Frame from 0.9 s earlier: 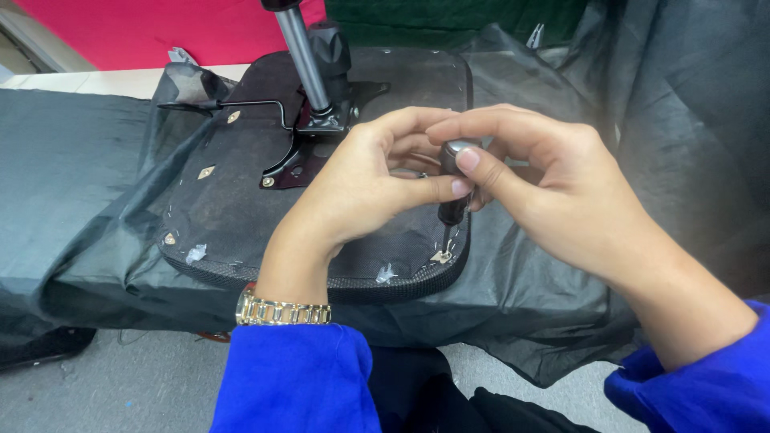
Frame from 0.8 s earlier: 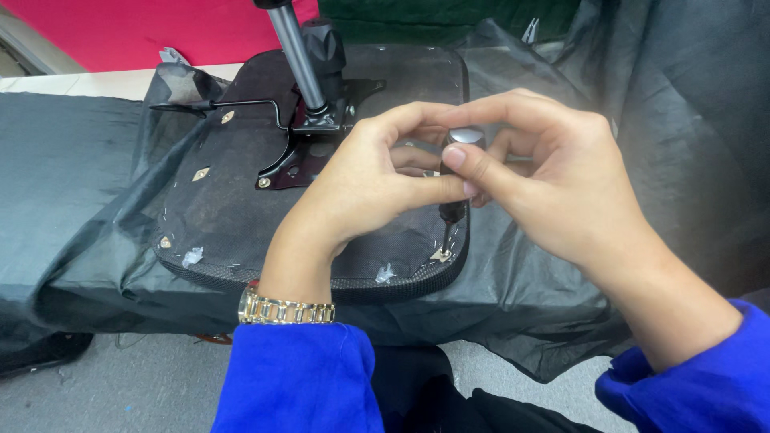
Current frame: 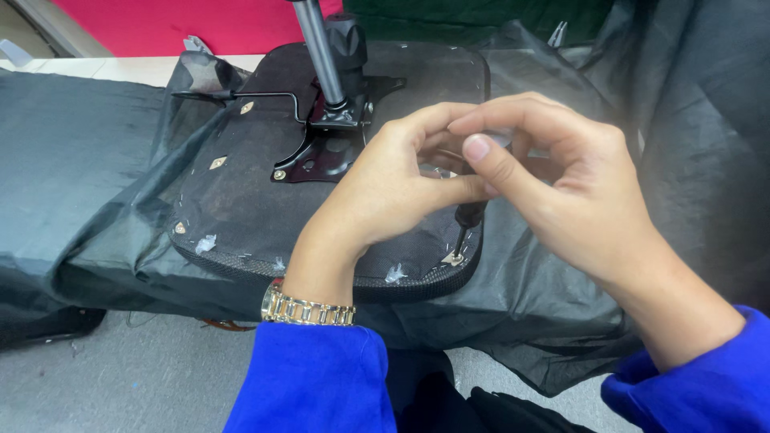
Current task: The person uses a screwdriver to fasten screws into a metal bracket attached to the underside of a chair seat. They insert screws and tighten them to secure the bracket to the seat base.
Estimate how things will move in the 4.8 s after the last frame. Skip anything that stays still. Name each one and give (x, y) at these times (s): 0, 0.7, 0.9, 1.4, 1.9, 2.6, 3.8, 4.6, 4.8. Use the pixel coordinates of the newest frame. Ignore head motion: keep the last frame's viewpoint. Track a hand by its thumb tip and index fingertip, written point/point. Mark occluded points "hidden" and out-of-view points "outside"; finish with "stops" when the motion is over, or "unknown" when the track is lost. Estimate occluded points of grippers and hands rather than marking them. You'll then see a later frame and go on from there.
left hand: (492, 189)/(493, 127) (491, 189)/(485, 125) (498, 188)/(494, 128) (499, 184)/(496, 142) (503, 195)/(493, 179) (499, 199)/(491, 187) (492, 200)/(483, 169) stops
right hand: (471, 148)/(462, 129) (489, 149)/(468, 128) (482, 149)/(479, 117) (482, 141)/(476, 116) (484, 141)/(472, 116) (485, 148)/(462, 125) (478, 152)/(465, 120) (470, 153)/(456, 117) (472, 157)/(452, 120)

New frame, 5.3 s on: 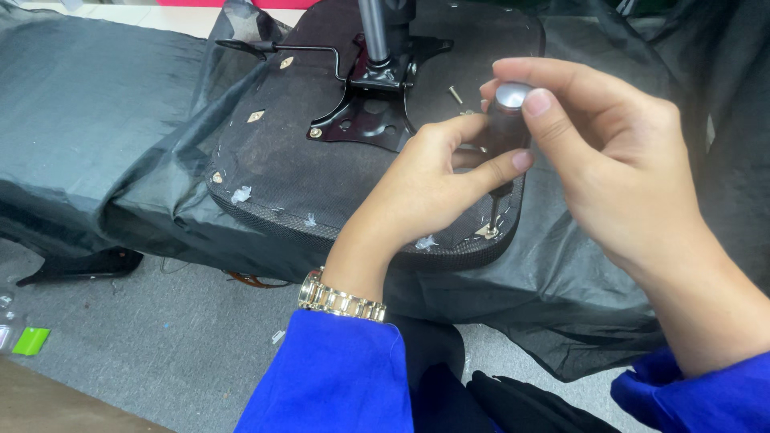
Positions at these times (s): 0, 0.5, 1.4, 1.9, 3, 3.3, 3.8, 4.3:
black screwdriver with silver cap: (504, 150) (500, 161) (501, 162) (504, 164) (516, 159) (511, 157) (500, 159) (490, 160)
left hand: (532, 161)/(522, 134) (537, 173)/(526, 156) (530, 169)/(520, 159) (533, 175)/(523, 159) (553, 174)/(531, 162) (548, 174)/(529, 171) (536, 172)/(533, 159) (513, 166)/(510, 170)
right hand: (528, 104)/(509, 73) (507, 114)/(492, 86) (490, 123)/(493, 69) (496, 121)/(505, 88) (540, 95)/(530, 83) (535, 98)/(518, 89) (521, 92)/(496, 88) (487, 95)/(503, 85)

